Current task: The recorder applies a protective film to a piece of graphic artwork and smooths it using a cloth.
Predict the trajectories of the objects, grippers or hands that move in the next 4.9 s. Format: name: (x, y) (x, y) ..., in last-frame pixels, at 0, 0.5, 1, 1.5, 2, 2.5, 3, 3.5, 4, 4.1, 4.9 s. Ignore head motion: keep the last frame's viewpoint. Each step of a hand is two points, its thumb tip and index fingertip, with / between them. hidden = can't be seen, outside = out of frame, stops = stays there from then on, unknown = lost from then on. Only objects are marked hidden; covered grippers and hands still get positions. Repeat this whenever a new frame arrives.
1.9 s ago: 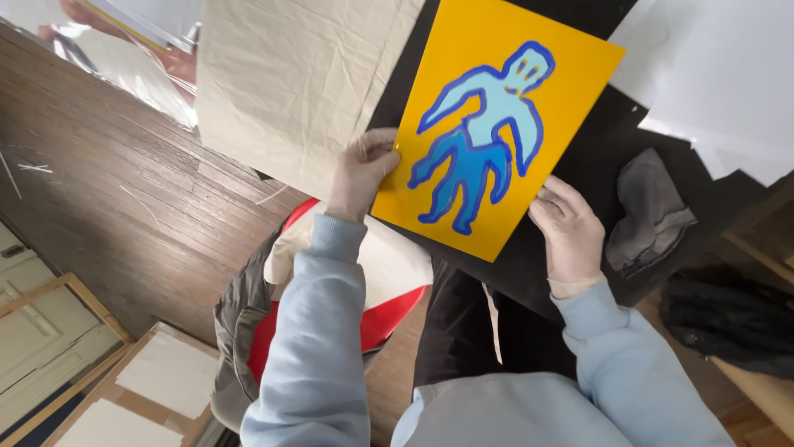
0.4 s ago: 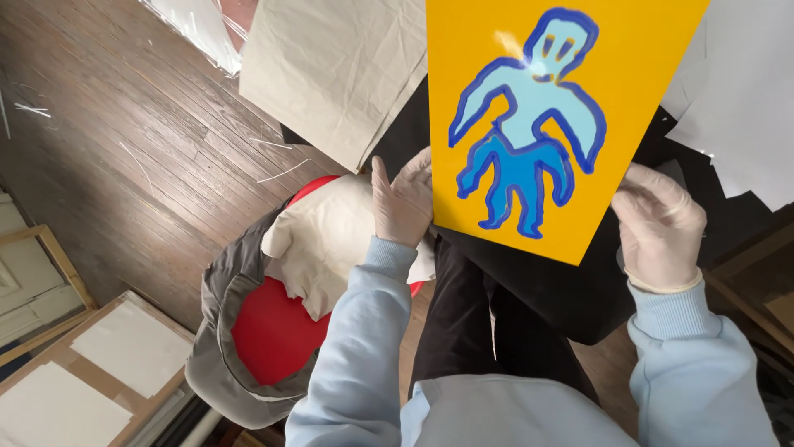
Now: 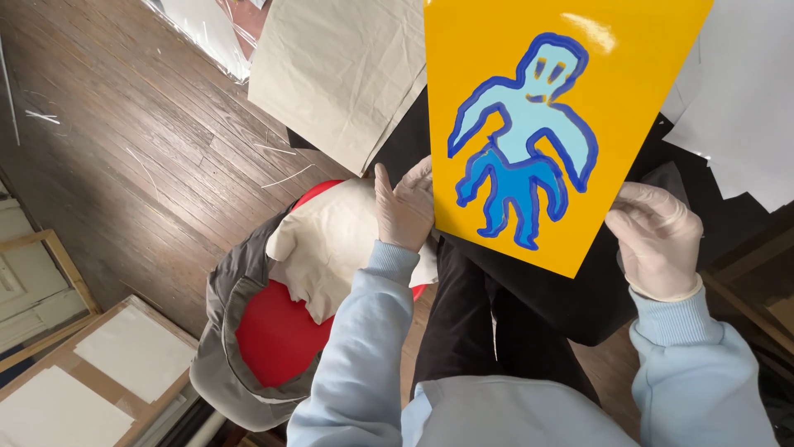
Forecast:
yellow artwork with blue figure: (527, 130) (525, 144) (521, 148) (505, 156) (511, 168) (511, 168) hidden hidden hidden hidden hidden
folded beige cloth: (341, 72) (341, 72) (341, 72) (341, 72) (356, 66) (379, 190) (540, 163) (522, 139) stops
dark grey wiping cloth: (667, 180) (667, 180) (667, 180) (667, 180) (727, 229) (788, 261) outside (588, 150) (592, 106) (576, 135) (581, 132)
left hand: (375, 166)/(439, 161) (375, 167)/(439, 164) (377, 169)/(439, 165) (416, 170)/(417, 157) (283, 21)/outside (253, 166)/(281, 128) (457, 129)/(464, 100) (531, 206)/(519, 151) (538, 204)/(516, 149) stops
right hand: (610, 214)/(617, 188) (607, 226)/(614, 208) (600, 234)/(607, 212) (557, 222)/(555, 205) (674, 256)/(737, 231) (727, 279)/(776, 256) (762, 304)/outside (575, 180)/(572, 151) (571, 137)/(562, 123) (565, 149)/(552, 135) (577, 150)/(562, 135)

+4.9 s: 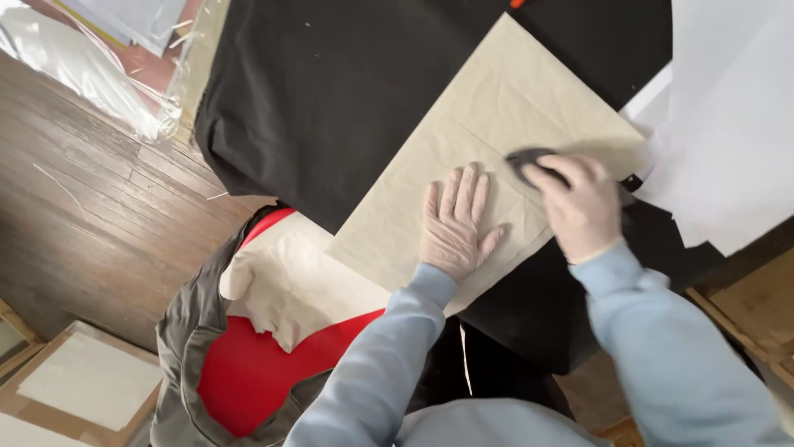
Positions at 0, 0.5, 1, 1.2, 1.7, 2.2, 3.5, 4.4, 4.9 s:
folded beige cloth: (486, 161) (486, 161) (486, 161) (486, 161) (486, 161) (486, 161) (486, 161) (486, 161) (500, 182)
dark grey wiping cloth: (546, 171) (486, 157) (453, 145) (444, 134) (460, 127) (500, 132) (543, 184) (600, 224) (671, 263)
left hand: (506, 229)/(483, 173) (506, 230)/(483, 175) (505, 230)/(482, 175) (504, 233)/(481, 178) (502, 233)/(476, 184) (501, 231)/(476, 174) (490, 229)/(465, 175) (479, 227)/(455, 171) (402, 192)/(386, 146)
right hand: (541, 174)/(526, 159) (503, 159)/(484, 142) (478, 142)/(456, 124) (464, 136)/(448, 119) (456, 128)/(453, 118) (495, 146)/(480, 129) (534, 186)/(520, 172) (579, 232)/(569, 217) (622, 268)/(653, 248)

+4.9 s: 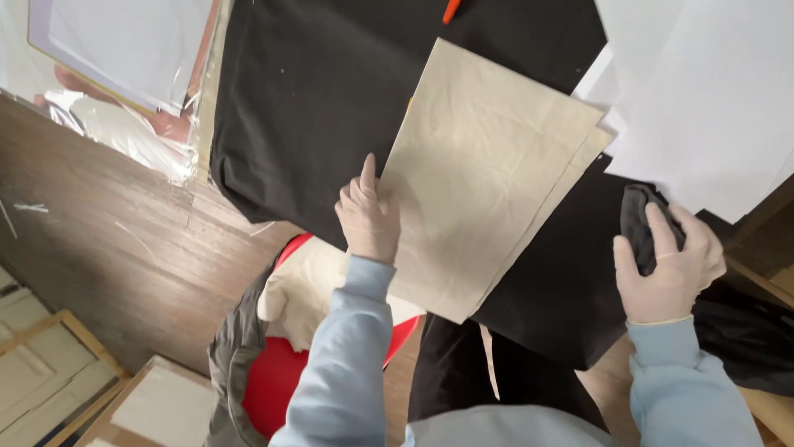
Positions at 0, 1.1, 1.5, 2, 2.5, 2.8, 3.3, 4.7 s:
yellow artwork with blue figure: hidden (460, 199) (469, 208) (455, 215) (455, 210) (464, 204) (470, 204) (456, 230)
folded beige cloth: (481, 174) (312, 120) stops
left hand: (390, 198)/(365, 159) (412, 216)/(382, 186) (402, 214)/(389, 193) (385, 224)/(380, 204) (384, 231)/(374, 204) (388, 232)/(375, 201) (393, 231)/(380, 199) (403, 229)/(397, 204)
right hand: (619, 241)/(647, 215) (508, 247)/(522, 217) (545, 242)/(537, 220) (540, 261)/(542, 237) (548, 257)/(551, 232) (555, 254)/(559, 230) (565, 256)/(568, 233) (528, 296)/(532, 267)

